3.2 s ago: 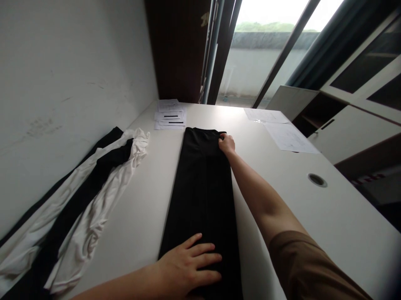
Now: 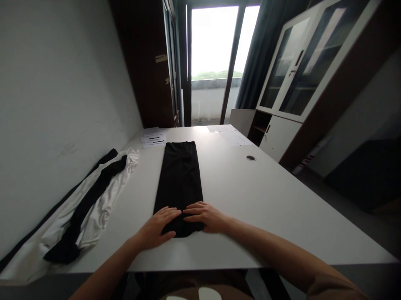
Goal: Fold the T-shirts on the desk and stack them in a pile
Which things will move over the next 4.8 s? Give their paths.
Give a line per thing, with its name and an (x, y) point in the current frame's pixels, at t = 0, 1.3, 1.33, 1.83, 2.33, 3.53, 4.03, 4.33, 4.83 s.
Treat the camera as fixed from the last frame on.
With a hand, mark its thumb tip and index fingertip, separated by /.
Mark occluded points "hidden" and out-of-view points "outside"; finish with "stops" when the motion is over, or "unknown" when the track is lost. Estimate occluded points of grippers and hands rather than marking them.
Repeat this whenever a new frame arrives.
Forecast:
black T-shirt: (179, 183) (184, 191) (183, 191) (184, 208) (181, 205) (181, 186) stops
left hand: (173, 232)/(182, 213) (171, 229)/(180, 216) (171, 232)/(181, 218) (168, 267)/(180, 260) (159, 190)/(160, 199) (167, 162)/(166, 160) (168, 161)/(167, 156) (178, 170)/(176, 164) (180, 179)/(177, 172)
right hand: (199, 229)/(184, 221) (202, 223)/(192, 217) (202, 223)/(192, 218) (209, 261)/(195, 258) (198, 196)/(196, 200) (189, 160)/(189, 155) (189, 160)/(187, 159) (184, 165)/(183, 161) (184, 170)/(185, 164)

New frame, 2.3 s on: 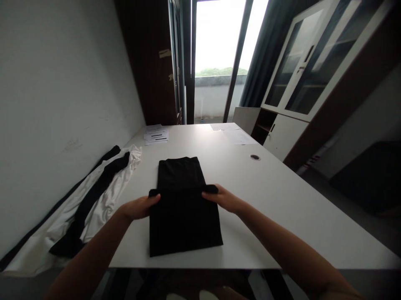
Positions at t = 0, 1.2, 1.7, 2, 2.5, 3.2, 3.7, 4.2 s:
black T-shirt: (184, 204) (183, 184) stops
left hand: (161, 188)/(162, 197) (170, 160)/(168, 158) (171, 159)/(169, 154) (181, 168)/(179, 162) (182, 178)/(180, 170) (183, 193)/(184, 180) (184, 193)/(184, 181) (173, 185)/(172, 176)
right hand: (202, 196)/(200, 199) (192, 158)/(191, 154) (191, 159)/(190, 157) (187, 164)/(186, 159) (187, 168)/(188, 163) (190, 191)/(191, 177) (188, 193)/(187, 179) (181, 198)/(176, 187)

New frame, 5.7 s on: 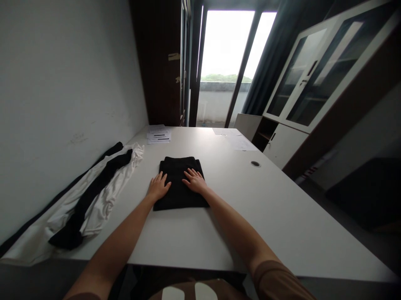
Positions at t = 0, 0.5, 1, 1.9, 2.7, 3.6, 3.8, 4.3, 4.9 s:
left hand: (170, 182)/(166, 175) (169, 183)/(167, 175) (170, 183)/(167, 175) (169, 183)/(167, 175) (169, 183)/(167, 175) (176, 169)/(172, 164) (174, 169)/(171, 164) (169, 171)/(169, 166) (168, 176)/(169, 170)

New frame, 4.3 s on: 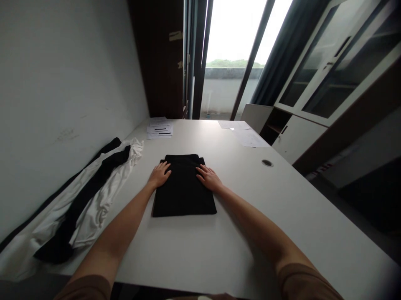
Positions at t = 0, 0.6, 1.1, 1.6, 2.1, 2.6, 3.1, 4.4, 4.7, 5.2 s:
black T-shirt: (184, 185) (184, 185) (184, 185) (184, 185) (184, 186) (184, 187) (185, 188) (183, 186) (182, 185) (196, 175)
left hand: (170, 172)/(170, 165) (169, 178)/(169, 171) (170, 178)/(170, 171) (170, 178)/(171, 171) (180, 168)/(179, 162) (169, 166)/(167, 160) (190, 190)/(191, 178) (204, 222)/(216, 219) (203, 226)/(215, 215) (196, 202)/(200, 187)
right hand: (197, 177)/(196, 169) (202, 181)/(200, 173) (186, 176)/(184, 168) (190, 168)/(190, 161) (198, 170)/(199, 163) (199, 173)/(200, 165) (200, 172)/(201, 165) (198, 175)/(200, 171) (196, 176)/(197, 165) (211, 165)/(210, 159)

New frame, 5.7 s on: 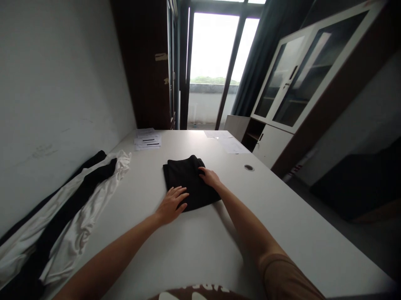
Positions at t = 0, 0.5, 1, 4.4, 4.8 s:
black T-shirt: (189, 182) (229, 176) (246, 175) (251, 176) (251, 176)
white T-shirt: (41, 217) (41, 217) (41, 217) (180, 208) (182, 207)
left hand: (187, 204)/(191, 195) (185, 206)/(188, 197) (186, 208)/(189, 197) (171, 203)/(173, 205) (177, 180)/(177, 177)
right hand: (202, 175)/(200, 168) (241, 174)/(237, 170) (252, 166)/(253, 165) unknown

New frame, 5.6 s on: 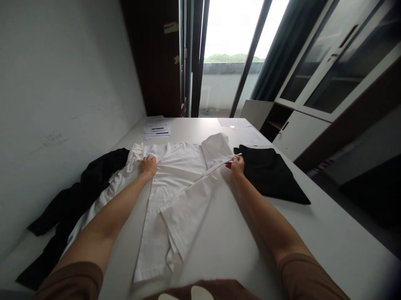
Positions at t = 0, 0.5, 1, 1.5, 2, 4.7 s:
white T-shirt: (183, 192) (188, 187) (198, 197) (180, 191) (177, 185) (184, 195)
left hand: (158, 163)/(157, 163) (210, 212)/(211, 208) (188, 176)/(188, 172) (151, 165)/(150, 159) (191, 197)/(191, 191) (257, 258)/(256, 252)
right hand: (234, 156)/(234, 158) (252, 146)/(253, 147) unknown

